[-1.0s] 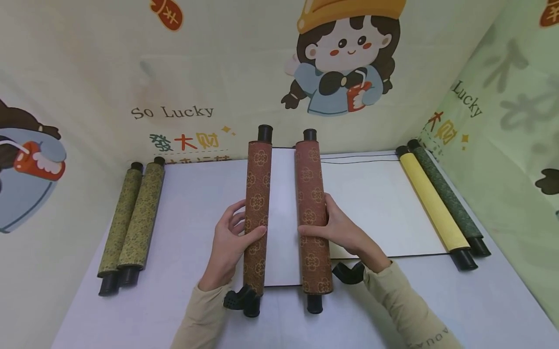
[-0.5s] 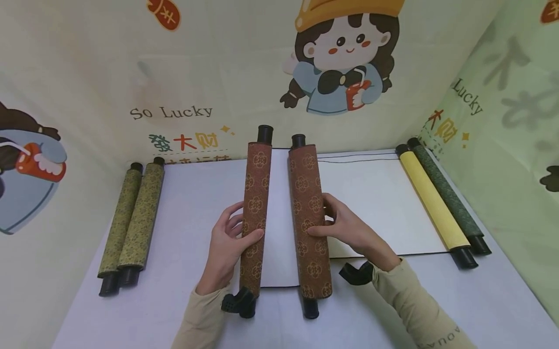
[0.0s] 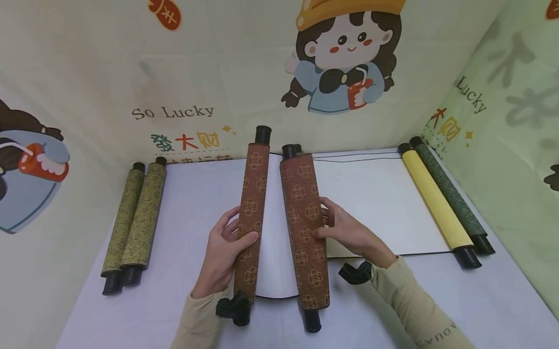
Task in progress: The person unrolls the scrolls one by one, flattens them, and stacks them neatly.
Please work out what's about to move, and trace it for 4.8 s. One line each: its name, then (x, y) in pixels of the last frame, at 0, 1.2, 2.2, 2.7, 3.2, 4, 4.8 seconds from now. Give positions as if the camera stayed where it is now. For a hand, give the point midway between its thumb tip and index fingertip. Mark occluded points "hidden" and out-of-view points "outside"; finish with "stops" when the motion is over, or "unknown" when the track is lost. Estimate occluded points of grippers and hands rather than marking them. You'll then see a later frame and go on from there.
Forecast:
red-brown patterned scroll: (278, 226) (276, 227) (281, 236) (279, 237) (277, 236) (285, 237) (284, 233)
left hand: (250, 220) (238, 222) (235, 231) (236, 232) (233, 230) (235, 231) (217, 230)
right hand: (309, 217) (313, 211) (324, 211) (318, 207) (322, 207) (334, 207) (340, 203)

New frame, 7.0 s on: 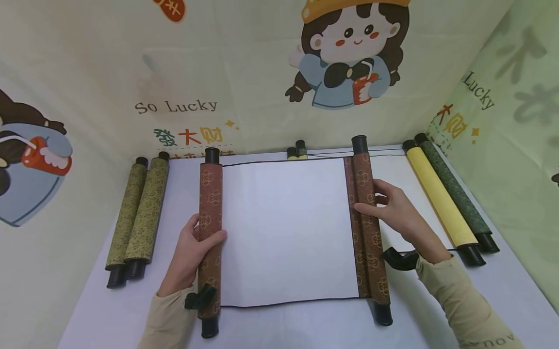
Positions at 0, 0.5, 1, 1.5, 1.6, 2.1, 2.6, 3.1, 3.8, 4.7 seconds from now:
red-brown patterned scroll: (288, 232) (292, 232) (296, 234) (306, 237) (309, 239) (312, 240) (318, 240) (316, 237) (324, 236) (349, 227)
left hand: (217, 223) (217, 222) (215, 221) (225, 228) (228, 231) (225, 229) (227, 229) (221, 227) (230, 224) (253, 213)
right hand: (360, 193) (370, 190) (377, 191) (387, 189) (388, 189) (397, 191) (405, 188) (406, 190) (414, 187) (441, 176)

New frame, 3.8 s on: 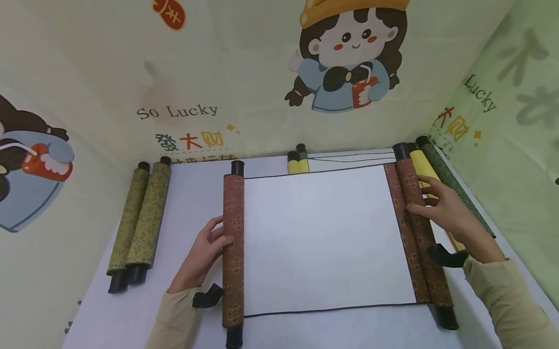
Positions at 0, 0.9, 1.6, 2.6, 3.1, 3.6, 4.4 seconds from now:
red-brown patterned scroll: (323, 239) (349, 230) (375, 212) (385, 210) stops
left hand: (230, 228) (252, 217) (279, 197) (305, 195) (306, 195) (304, 196) (289, 196)
right hand: (415, 190) (442, 178) (467, 162) (462, 163) (455, 171) unknown

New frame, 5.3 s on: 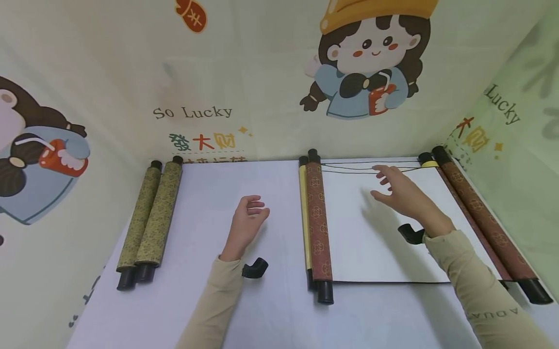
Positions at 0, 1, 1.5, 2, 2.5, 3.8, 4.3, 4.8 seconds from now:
left hand: (263, 204) (228, 210) (201, 208) (178, 212) (154, 210) (132, 214) (134, 220) (138, 225)
right hand: (375, 182) (296, 189) (257, 197) (224, 209) (197, 215) (152, 230) (150, 233) (156, 231)

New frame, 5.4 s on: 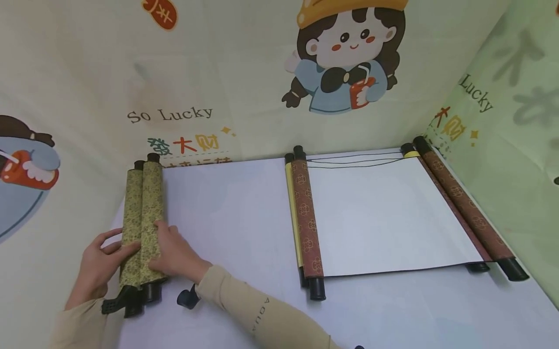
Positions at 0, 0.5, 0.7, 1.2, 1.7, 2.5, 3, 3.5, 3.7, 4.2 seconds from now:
olive-green patterned scroll: (143, 226) (156, 224) (164, 222) (178, 223) (196, 226) (232, 223) (243, 220) (258, 221) (259, 221) (269, 227)
left hand: (124, 235) (138, 234) (146, 234) (162, 239) (182, 240) (222, 239) (236, 232) (249, 232) (246, 232) (250, 235)
right hand: (148, 243) (161, 242) (174, 240) (191, 241) (202, 243) (242, 240) (254, 238) (272, 227) (282, 223) (296, 223)

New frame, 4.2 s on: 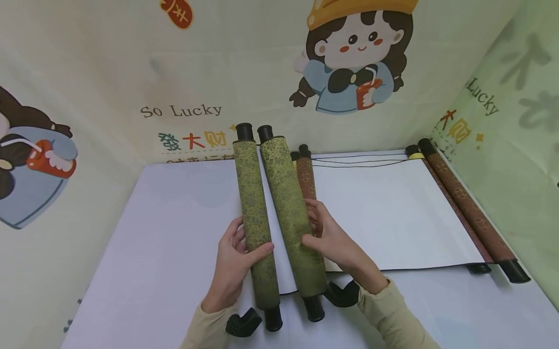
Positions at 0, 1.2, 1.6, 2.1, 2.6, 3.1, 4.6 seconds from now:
olive-green patterned scroll: (274, 221) (286, 228) (290, 229) (288, 230) (292, 231) (293, 233) (302, 236)
left hand: (256, 229) (265, 236) (264, 235) (257, 234) (258, 233) (250, 235) (253, 240)
right hand: (301, 219) (307, 226) (315, 222) (322, 222) (322, 221) (331, 217) (348, 211)

